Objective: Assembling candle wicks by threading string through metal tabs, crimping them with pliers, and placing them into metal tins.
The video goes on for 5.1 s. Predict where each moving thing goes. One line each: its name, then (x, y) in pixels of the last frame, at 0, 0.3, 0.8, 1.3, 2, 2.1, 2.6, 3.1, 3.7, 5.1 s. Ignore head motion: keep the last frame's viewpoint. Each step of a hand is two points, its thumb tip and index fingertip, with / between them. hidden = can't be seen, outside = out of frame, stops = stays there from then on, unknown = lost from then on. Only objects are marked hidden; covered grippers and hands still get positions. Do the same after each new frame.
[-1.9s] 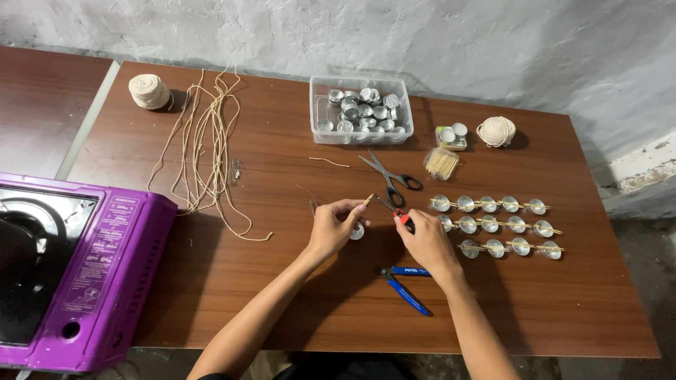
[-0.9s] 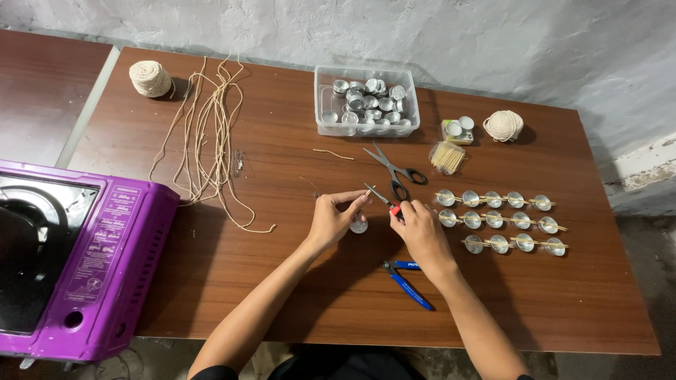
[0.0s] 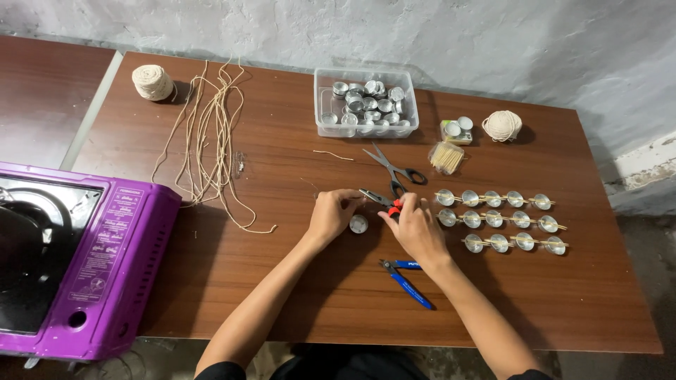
red and black needle-nose pliers: (393, 208) (391, 211) (388, 211) (387, 215) (387, 215) (389, 215) (388, 215) (387, 219) (391, 221) (388, 211)
left hand: (360, 202)/(365, 195) (371, 205)/(367, 197) (364, 205)/(365, 199) (361, 207)/(364, 205) (355, 204)/(359, 211) (356, 205)/(359, 212) (363, 207)/(367, 206) (360, 213)/(367, 208) (360, 217)/(368, 214) (361, 202)/(361, 197)
right hand: (378, 218)/(403, 206) (378, 221)/(399, 213) (376, 220)/(399, 211) (379, 222)/(398, 217) (392, 227)/(400, 213) (393, 227)/(399, 212) (380, 224)/(394, 208) (380, 229)/(392, 219) (386, 229)/(393, 218) (382, 224)/(397, 213)

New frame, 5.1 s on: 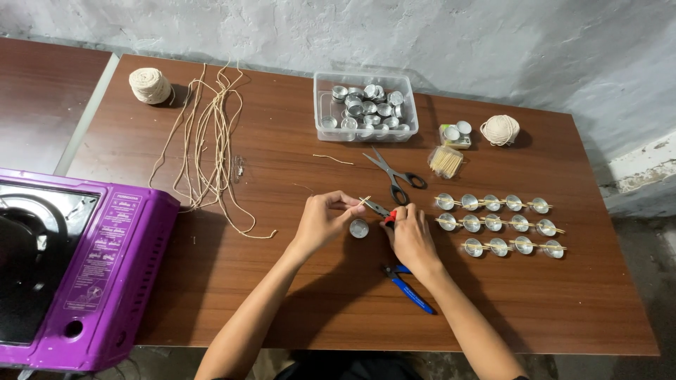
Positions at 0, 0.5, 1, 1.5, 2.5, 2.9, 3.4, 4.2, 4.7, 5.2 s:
pair of wooden toothpicks: (362, 202) (373, 209) (375, 214) (380, 216) (383, 216) (382, 215) (372, 207) (368, 209) stops
left hand: (364, 208)/(363, 203) (370, 215)/(369, 212) (372, 217)/(371, 221) (369, 216)/(371, 220) (379, 224)/(380, 220) (382, 224)/(382, 222) (378, 213)/(376, 205) (372, 212)/(369, 200) (361, 208)/(362, 205) (360, 205)/(362, 205)
right hand: (384, 229)/(398, 218) (380, 217)/(379, 200) (379, 214)/(379, 213) (384, 213)/(387, 213) (394, 207)/(389, 212) (389, 211)/(387, 215) (370, 219)/(370, 210) (366, 224)/(367, 219) stops

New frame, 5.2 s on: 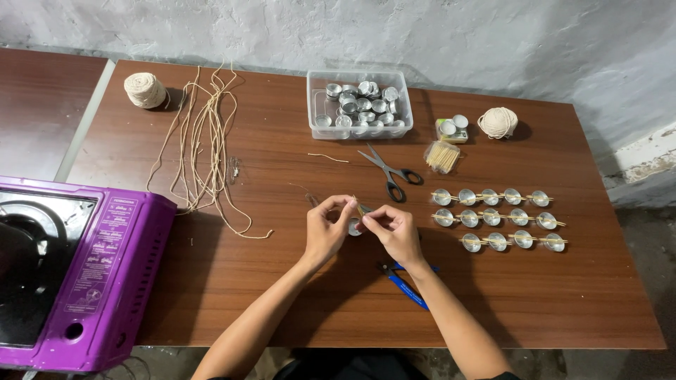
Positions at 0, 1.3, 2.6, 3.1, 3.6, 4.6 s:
black-handled scissors: (387, 169) (389, 173) (365, 169) (368, 171) (397, 158) (380, 165)
pair of wooden toothpicks: (359, 209) (335, 202) (335, 202) (335, 202) (335, 202) (343, 178)
short piece of wick string: (327, 157) (334, 153) (344, 156) (346, 158) (334, 159) (307, 160)
left hand: (353, 202)/(355, 202) (336, 155)/(330, 152) (355, 156)/(357, 158) (355, 158)/(357, 158) (324, 160)/(321, 156) (337, 186)/(336, 181)
right hand: (359, 220)/(360, 215) (395, 198)/(399, 178) (368, 195)/(371, 200) (370, 197)/(373, 200) (400, 192)/(414, 180) (366, 158)/(370, 159)

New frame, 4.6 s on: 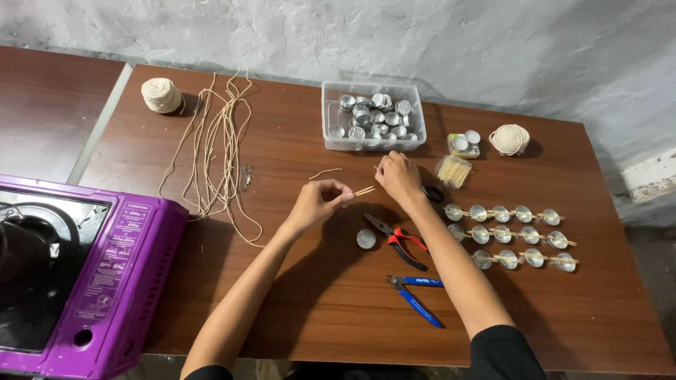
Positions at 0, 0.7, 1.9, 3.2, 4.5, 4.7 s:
pair of wooden toothpicks: (360, 192) (371, 201) (371, 207) (372, 223) stops
tiny snippet of wick: (376, 168) (381, 199) (367, 212) hidden hidden hidden
left hand: (353, 199)/(352, 194) (360, 209)/(362, 206) (367, 216)/(367, 208) (368, 225)/(370, 223) stops
right hand: (380, 171)/(384, 173) (379, 200)/(379, 197) (370, 213)/(368, 209) (374, 223)/(371, 221) (380, 227)/(374, 225) (381, 226)/(374, 224)

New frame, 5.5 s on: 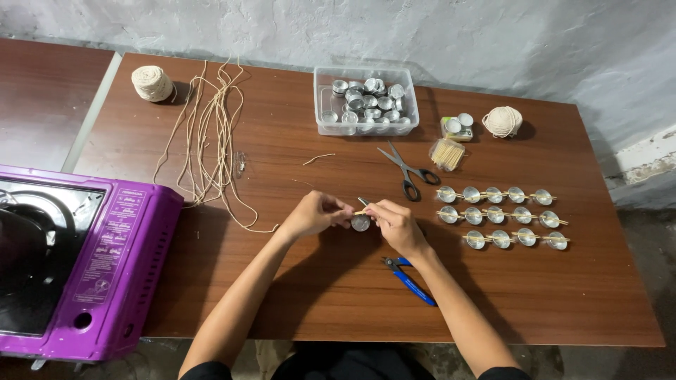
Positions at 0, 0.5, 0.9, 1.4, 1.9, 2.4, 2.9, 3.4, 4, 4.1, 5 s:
red and black needle-nose pliers: (364, 203) (364, 203) (364, 203) (364, 203) (364, 203) (364, 203) (388, 220) (378, 252) (287, 272) (284, 270) (304, 255)
small round metal tin: (360, 222) (360, 222) (360, 222) (360, 222) (360, 222) (360, 222) (360, 222) (360, 222) (360, 222) (360, 222) (385, 229)
pair of wooden toothpicks: (361, 212) (361, 213) (362, 217) (361, 219) (362, 220) (362, 221) (362, 224) (362, 224) (362, 224) (362, 224) (388, 229)
left hand: (352, 216)/(352, 213) (351, 218)/(352, 212) (352, 220)/(350, 213) (351, 222)/(350, 216) (351, 223)/(350, 217) (350, 225)/(350, 217) (340, 233)/(338, 229) (343, 241)/(341, 233) (296, 253)/(297, 255) (294, 252)/(289, 263) (309, 258)/(286, 243)
right hand: (369, 209)/(362, 208) (367, 210)/(361, 208) (372, 217)/(371, 214) (371, 219)/(370, 216) (374, 222)/(371, 218) (375, 225)/(372, 218) (394, 241)/(406, 209) (377, 254)/(393, 236) (363, 255)/(367, 225) (373, 244)/(375, 210) (387, 241)/(387, 221)

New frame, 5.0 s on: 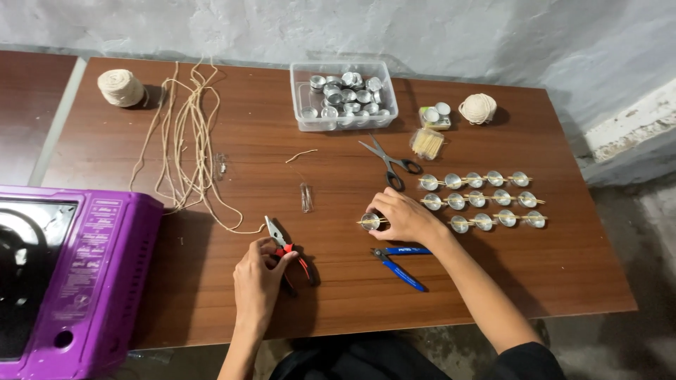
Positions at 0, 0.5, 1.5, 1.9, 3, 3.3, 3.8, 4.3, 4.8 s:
red and black needle-nose pliers: (284, 249) (297, 245) (297, 245) (297, 245) (281, 241) (273, 236) (275, 235) (268, 236) (268, 236)
blue wire cutters: (395, 260) (395, 260) (395, 260) (395, 260) (388, 251) (388, 239) (393, 237) (393, 237) (391, 253)
small round metal tin: (370, 222) (413, 226) (433, 223) stops
pair of wooden toothpicks: (372, 221) (416, 226) (437, 223) stops
small bundle of thin wire: (306, 197) (306, 197) (306, 197) (306, 197) (306, 197) (306, 197) (306, 197) (307, 192) (345, 194)
left hand: (295, 255)/(271, 243) (308, 253)/(283, 234) (308, 253)/(283, 235) (307, 254)/(283, 234) (300, 263)/(275, 235) (290, 260)/(265, 233) (291, 243)/(276, 229) (311, 204)/(298, 204) (342, 210)/(337, 214)
right hand: (372, 233)/(371, 213) (415, 238)/(413, 217) (435, 234)/(432, 213) (438, 235)/(435, 211) (388, 277)/(406, 243) (385, 263)/(404, 248) (378, 263)/(415, 247) (377, 265)/(416, 238) (353, 194)/(351, 181)

